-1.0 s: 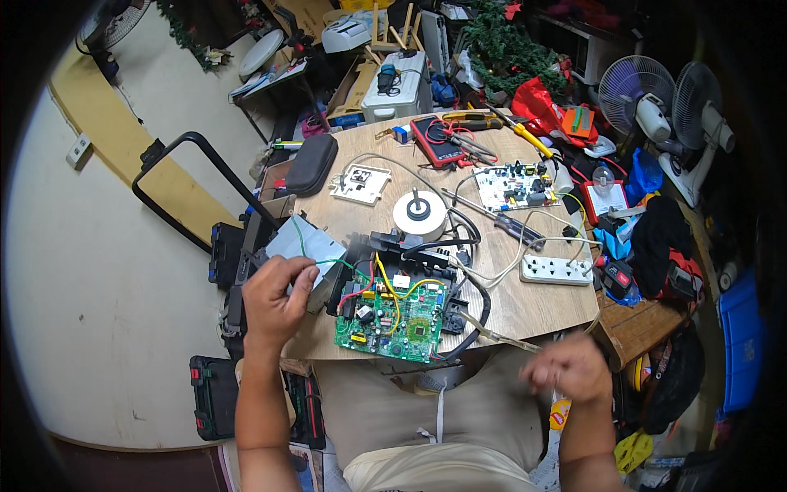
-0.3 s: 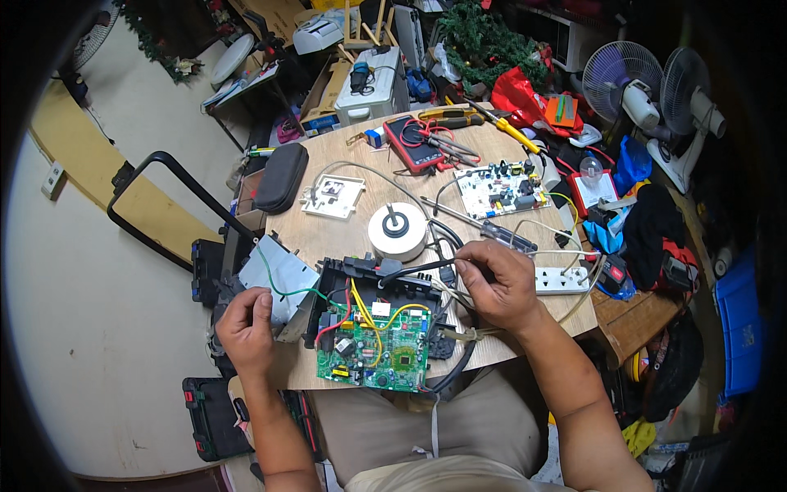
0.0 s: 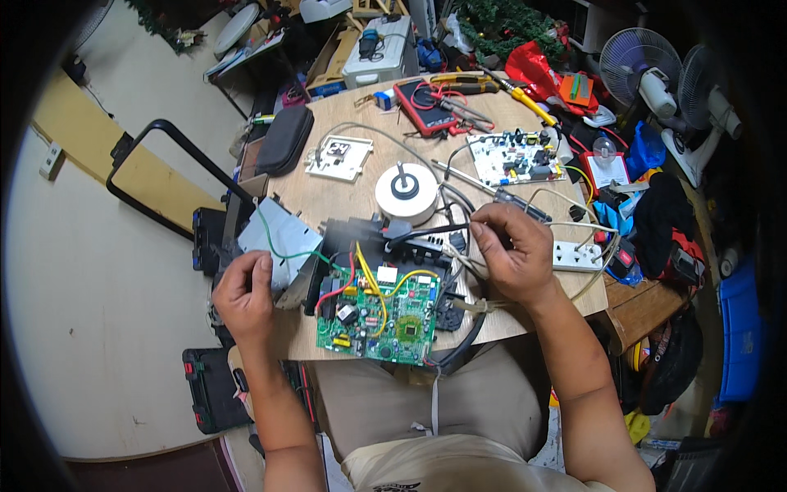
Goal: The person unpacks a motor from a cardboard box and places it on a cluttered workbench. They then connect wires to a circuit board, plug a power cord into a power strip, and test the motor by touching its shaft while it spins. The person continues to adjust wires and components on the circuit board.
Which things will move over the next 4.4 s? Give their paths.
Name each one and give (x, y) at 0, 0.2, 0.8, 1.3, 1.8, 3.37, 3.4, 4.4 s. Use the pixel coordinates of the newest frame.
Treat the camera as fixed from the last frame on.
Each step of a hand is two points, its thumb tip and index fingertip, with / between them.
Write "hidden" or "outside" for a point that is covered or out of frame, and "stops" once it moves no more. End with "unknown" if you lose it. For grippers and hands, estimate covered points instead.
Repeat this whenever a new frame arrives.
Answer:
black sensor cable: (430, 231) (429, 231) (430, 227) (432, 223) (433, 224) (469, 235) (468, 235) (455, 232)
left hand: (263, 259)/(262, 258) (264, 257)/(263, 257) (279, 256)/(274, 255) (285, 258)/(279, 263) (288, 259)/(277, 269) (297, 271)/(281, 285) stops
right hand: (478, 229)/(477, 220) (476, 225)/(477, 219) (475, 223)/(472, 214) (476, 219)/(473, 210) (478, 219)/(477, 211) (511, 224)/(509, 217) (511, 224)/(509, 216) (497, 226)/(500, 219)

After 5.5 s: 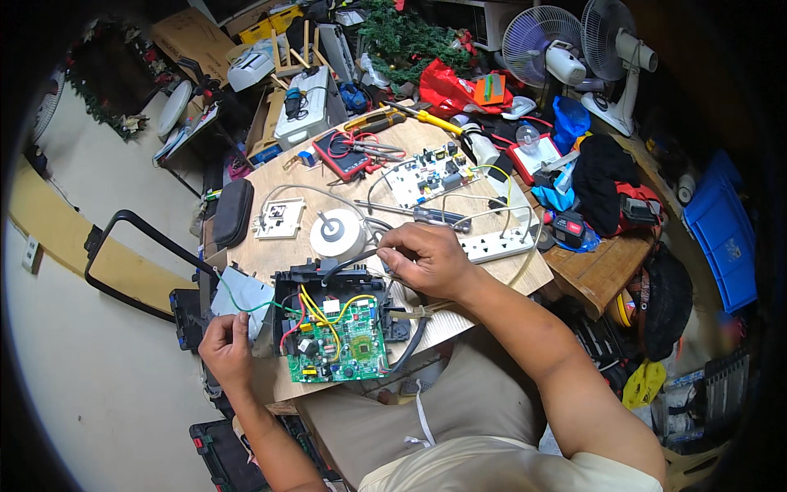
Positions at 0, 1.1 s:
left hand: (240, 313)/(239, 325) (276, 298)/(276, 290)
right hand: (384, 256)/(383, 248) (444, 279)/(434, 274)

